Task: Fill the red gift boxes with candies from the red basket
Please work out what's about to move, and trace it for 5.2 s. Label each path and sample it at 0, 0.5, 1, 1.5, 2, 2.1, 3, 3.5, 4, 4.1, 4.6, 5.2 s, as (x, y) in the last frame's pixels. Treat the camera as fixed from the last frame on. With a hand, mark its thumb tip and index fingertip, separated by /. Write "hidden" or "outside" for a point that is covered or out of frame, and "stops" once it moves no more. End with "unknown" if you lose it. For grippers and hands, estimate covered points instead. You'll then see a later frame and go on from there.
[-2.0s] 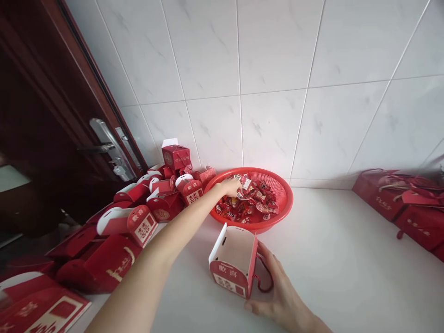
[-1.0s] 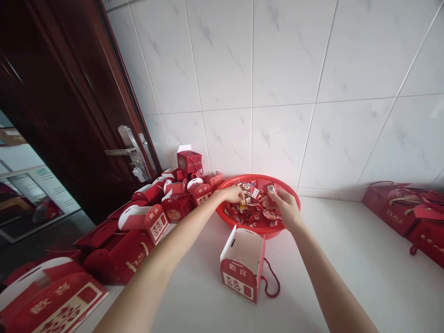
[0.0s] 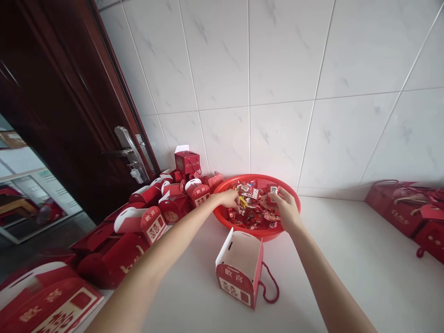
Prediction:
left hand: (238, 212)/(235, 211) (244, 199)/(241, 201) (242, 215)/(248, 204) (257, 191)/(262, 181) (240, 228)/(243, 223) (240, 228)/(245, 224) (248, 208)/(252, 193) (244, 214)/(244, 214) (255, 207)/(256, 200) (256, 210)/(258, 205) (258, 192)/(257, 194) (260, 196)/(261, 193)
right hand: (266, 192)/(271, 194) (263, 193)/(267, 196) (264, 193)/(266, 195) (260, 192)/(262, 198) (265, 187)/(269, 194) (266, 187)/(270, 194) (268, 185)/(271, 193) (268, 187)/(270, 192) (269, 187)/(271, 193) (270, 186)/(273, 194) (270, 186)/(272, 188) (268, 187)/(273, 189)

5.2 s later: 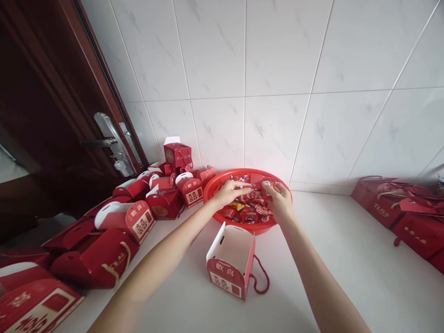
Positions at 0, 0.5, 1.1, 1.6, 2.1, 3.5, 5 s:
left hand: (253, 190)/(254, 188) (238, 199)/(240, 200) (239, 211)/(235, 209) (238, 206)/(242, 209) (232, 204)/(238, 205) (242, 205)/(242, 201) (239, 198)/(245, 199)

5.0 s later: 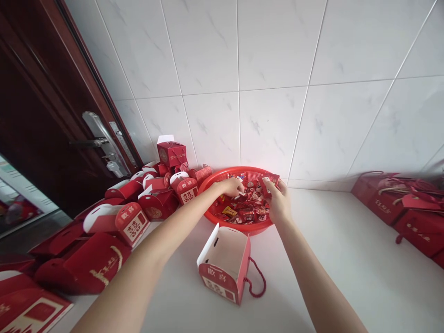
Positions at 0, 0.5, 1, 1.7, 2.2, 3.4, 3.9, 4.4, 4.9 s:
left hand: (236, 197)/(243, 198) (241, 195)/(248, 197) (236, 200)/(247, 197) (234, 187)/(243, 186) (242, 196)/(249, 200) (249, 203)/(246, 199) (258, 187)/(257, 179) (240, 225)/(245, 219) (231, 199)/(243, 201)
right hand: (263, 177)/(267, 182) (260, 179)/(266, 181) (257, 181)/(263, 181) (257, 180)/(262, 181) (257, 179)/(263, 183) (258, 180)/(264, 182) (259, 179)/(263, 180) (267, 177)/(272, 180) (272, 176)/(277, 182)

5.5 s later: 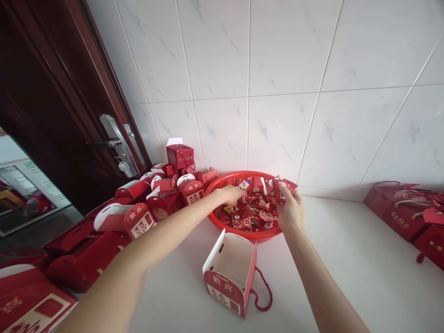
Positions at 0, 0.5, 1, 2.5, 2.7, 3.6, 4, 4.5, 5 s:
red gift box with cord handles: (230, 273) (230, 273) (230, 273) (230, 273) (230, 273) (234, 287) (236, 295) (238, 290) (244, 295)
handful of red wrapped candies: (284, 189) (283, 188) (284, 188) (278, 199) (268, 208) (235, 248) (236, 244) (242, 241) (237, 284)
small orange-red wrapped candy: hidden hidden hidden (229, 231) (227, 254) hidden hidden hidden hidden
left hand: (229, 203)/(243, 205) (228, 200)/(235, 201) (232, 204)/(237, 206) (236, 231)/(232, 228) (236, 247)/(235, 243) unknown
right hand: (278, 182)/(282, 186) (278, 181)/(281, 185) (277, 181)/(282, 186) (268, 200)/(272, 190) (256, 213)/(260, 198) (224, 275)/(233, 267) (215, 267)/(231, 245) (225, 260)/(242, 248) (250, 280)/(235, 279)

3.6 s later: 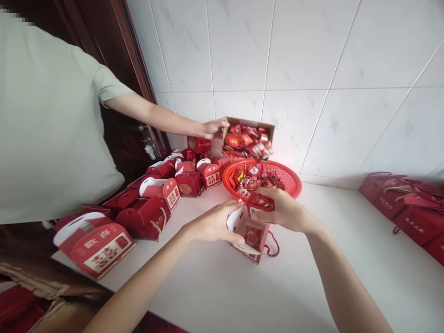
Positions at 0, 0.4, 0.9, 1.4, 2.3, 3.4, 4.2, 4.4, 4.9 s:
red gift box with cord handles: (252, 234) (254, 237) (254, 237) (259, 238) (254, 232) (252, 234) (255, 234) (260, 234) (267, 234)
handful of red wrapped candies: (258, 201) (260, 197) (263, 197) (257, 228) hidden hidden hidden hidden hidden
right hand: (251, 216)/(257, 212) (249, 206)/(255, 200) (252, 208)/(262, 202) (266, 224)/(255, 225) (271, 219)/(260, 209) (260, 219)/(264, 213) (260, 223)/(259, 227) (267, 220)/(265, 228) (270, 226)/(269, 225)

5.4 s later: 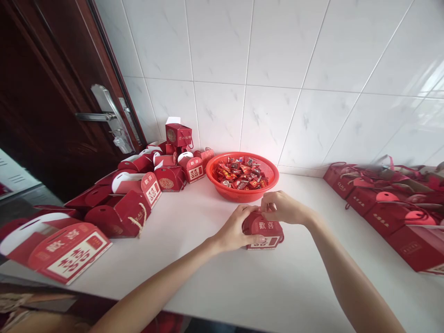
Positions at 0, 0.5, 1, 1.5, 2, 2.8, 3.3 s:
red gift box with cord handles: (263, 228) (265, 229) (268, 221) (269, 220) (269, 220) (285, 211) (297, 220)
left hand: (266, 242)/(262, 210) (267, 242)/(264, 212) (270, 229)/(265, 205) (261, 211)/(256, 197) (255, 224)/(254, 208) (280, 184)/(283, 180) (296, 208)/(291, 189)
right hand: (270, 215)/(268, 216) (269, 217)/(264, 220) (279, 209)/(274, 212) (300, 195)/(301, 198) (295, 195)/(297, 196) (295, 182)/(295, 188) (297, 191)/(299, 197)

